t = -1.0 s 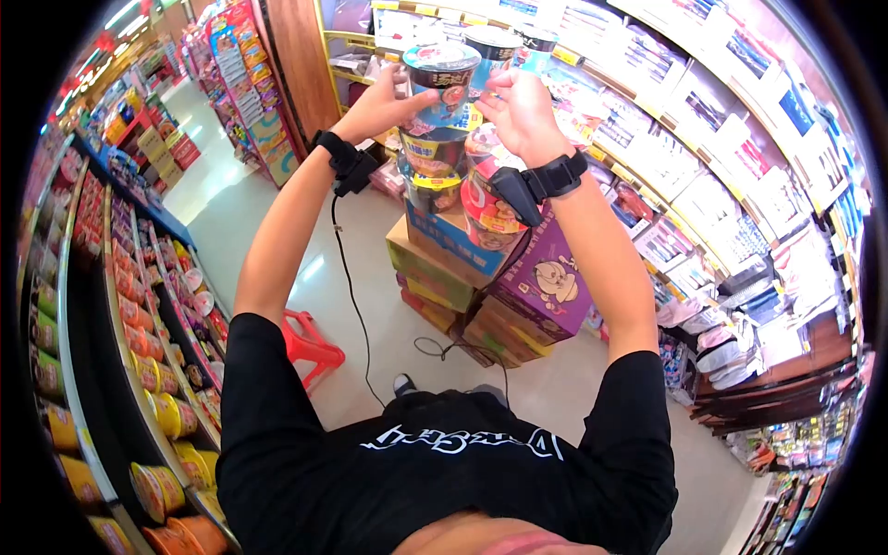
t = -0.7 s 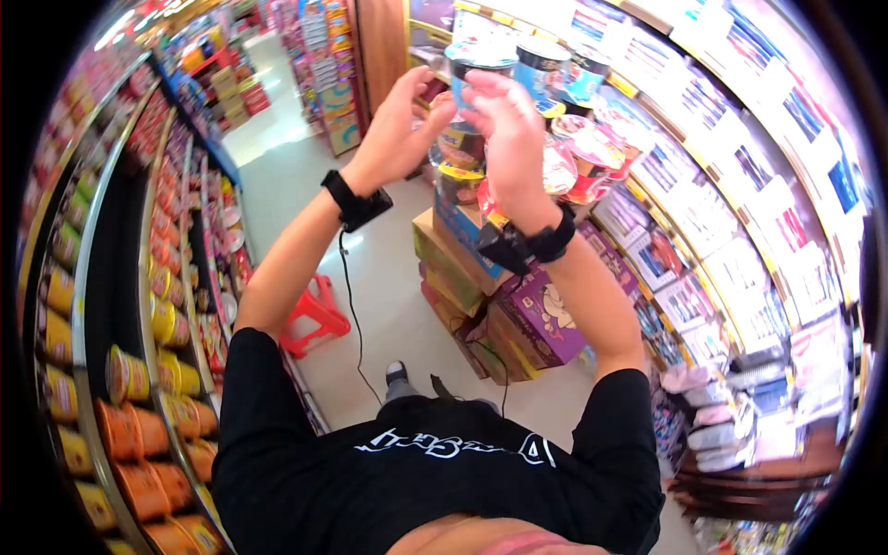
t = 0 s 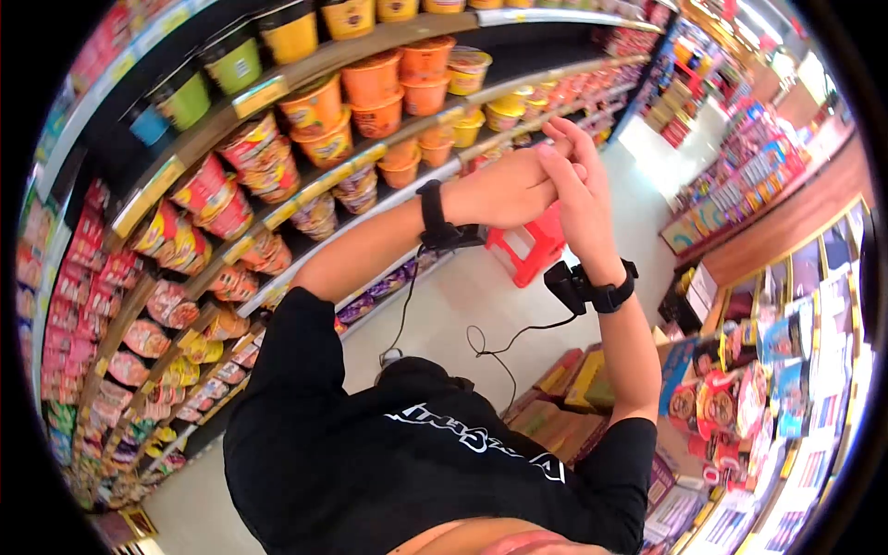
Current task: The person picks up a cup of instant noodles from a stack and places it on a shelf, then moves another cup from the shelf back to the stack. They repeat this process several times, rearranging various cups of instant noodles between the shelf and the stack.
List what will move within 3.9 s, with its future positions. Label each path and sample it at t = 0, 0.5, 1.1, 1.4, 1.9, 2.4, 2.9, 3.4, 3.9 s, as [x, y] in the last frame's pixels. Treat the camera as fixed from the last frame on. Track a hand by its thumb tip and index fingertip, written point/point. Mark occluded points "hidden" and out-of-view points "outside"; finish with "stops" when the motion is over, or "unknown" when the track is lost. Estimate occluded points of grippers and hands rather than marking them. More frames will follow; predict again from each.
blue instant noodle cup with black rim: [146, 122] [146, 122] [144, 125] [131, 122] [201, 163] [659, 231] [774, 407] [775, 383] [774, 384]
left hand: [583, 172]/[589, 160] [206, 121]/[207, 88] [143, 116]/[124, 100] [136, 131]/[114, 111] [188, 193]/[162, 158] [652, 292]/[746, 244] [763, 435]/[785, 387] [765, 398]/[783, 357] [757, 387]/[776, 346]
right hand: [550, 147]/[553, 120] [178, 123]/[205, 81] [122, 130]/[141, 110] [129, 137]/[147, 108] [209, 173]/[211, 92] [609, 291]/[684, 238] [757, 420]/[776, 422] [763, 398]/[777, 397] [758, 405]/[781, 407]

